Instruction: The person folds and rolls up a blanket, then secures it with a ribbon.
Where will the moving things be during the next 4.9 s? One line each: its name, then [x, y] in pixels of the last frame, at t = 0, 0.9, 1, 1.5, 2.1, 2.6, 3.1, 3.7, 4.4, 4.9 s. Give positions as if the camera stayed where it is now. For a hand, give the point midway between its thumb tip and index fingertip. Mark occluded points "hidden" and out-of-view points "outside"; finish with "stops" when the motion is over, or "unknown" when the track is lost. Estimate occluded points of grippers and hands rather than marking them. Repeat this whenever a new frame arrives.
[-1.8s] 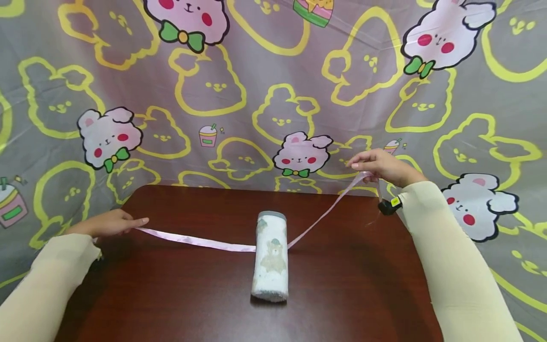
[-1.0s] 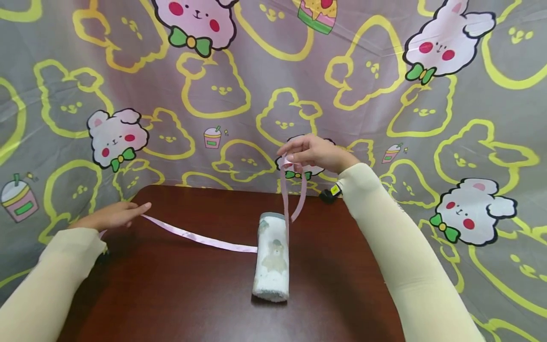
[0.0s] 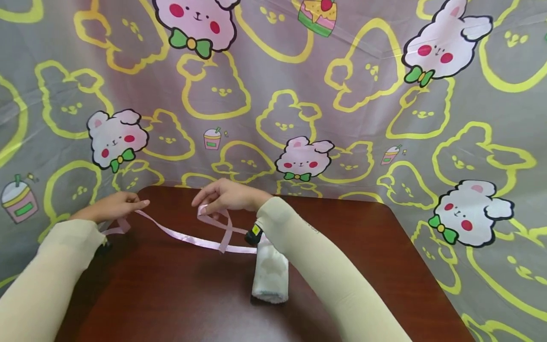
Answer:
pink satin ribbon: [243, 250] [264, 246] [265, 246] [245, 251] [251, 251] [263, 247] stops
left hand: [143, 208] [160, 199] [161, 199] [162, 199] [159, 198] [158, 194] [158, 189] [140, 194] [139, 192] [153, 177]
right hand: [196, 212] [158, 263] [167, 260] [208, 240] [257, 226] [280, 229] [290, 241] [287, 247] stops

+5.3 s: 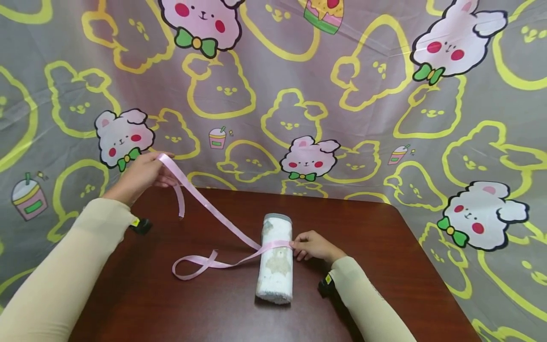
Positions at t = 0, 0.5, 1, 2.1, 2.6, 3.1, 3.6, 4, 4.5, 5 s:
pink satin ribbon: [268, 246] [270, 246] [269, 247] [276, 247] [290, 252] [288, 254] [281, 249] [276, 248] stops
left hand: [170, 157] [197, 135] [232, 122] [314, 153] [329, 206] [332, 240] [279, 242] [250, 250] [249, 258] [259, 254]
right hand: [291, 248] [291, 247] [292, 249] [307, 247] [325, 242] [332, 243] [329, 243] [310, 248] [292, 256] [292, 263]

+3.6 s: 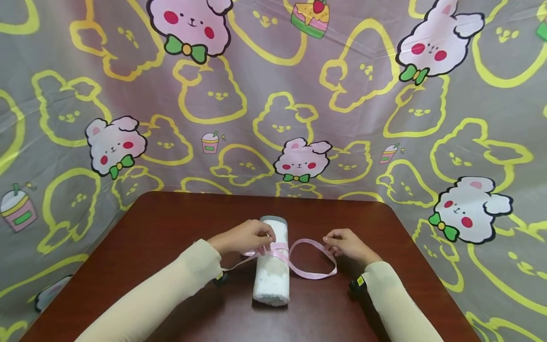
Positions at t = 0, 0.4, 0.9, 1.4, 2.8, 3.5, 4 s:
left hand: [273, 243] [245, 253] [245, 260] [255, 256] [261, 255] [268, 251] [269, 250]
right hand: [323, 243] [305, 249] [288, 257] [287, 264] [287, 260] [283, 265] [283, 268]

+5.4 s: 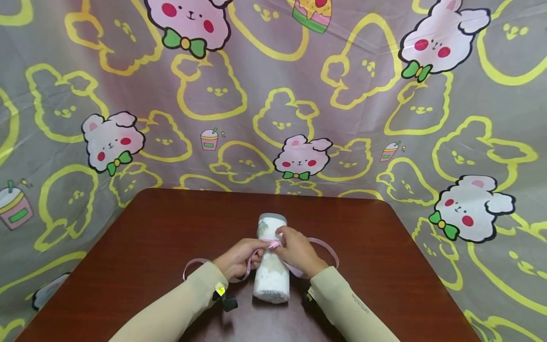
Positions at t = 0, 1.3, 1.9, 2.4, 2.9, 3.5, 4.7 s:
right hand: [276, 242] [276, 239] [279, 229] [279, 239] [280, 237] [282, 228] [287, 216]

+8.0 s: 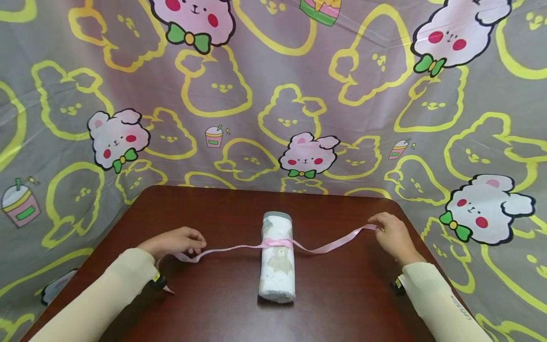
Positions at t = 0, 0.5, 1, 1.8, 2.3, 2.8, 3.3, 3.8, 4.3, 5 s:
left hand: [205, 246] [246, 246] [260, 252] [258, 240] [256, 243] [252, 252] [244, 262] [236, 264] [244, 252] [256, 250]
right hand: [373, 225] [299, 240] [291, 238] [300, 225] [305, 223] [309, 225] [314, 228] [320, 231] [312, 227] [308, 253]

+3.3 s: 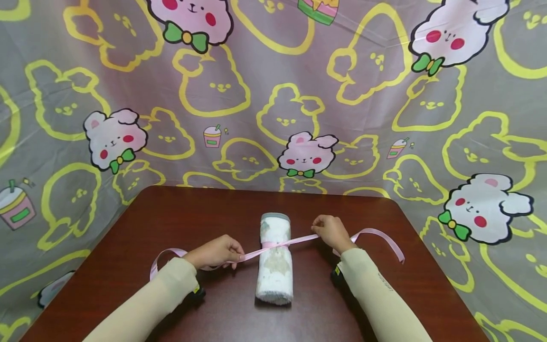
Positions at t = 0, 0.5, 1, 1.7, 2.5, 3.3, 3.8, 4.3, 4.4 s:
left hand: [243, 262] [235, 265] [243, 253] [255, 250] [265, 238] [271, 235] stops
right hand: [312, 228] [319, 230] [311, 227] [307, 252] [308, 250] [309, 249] stops

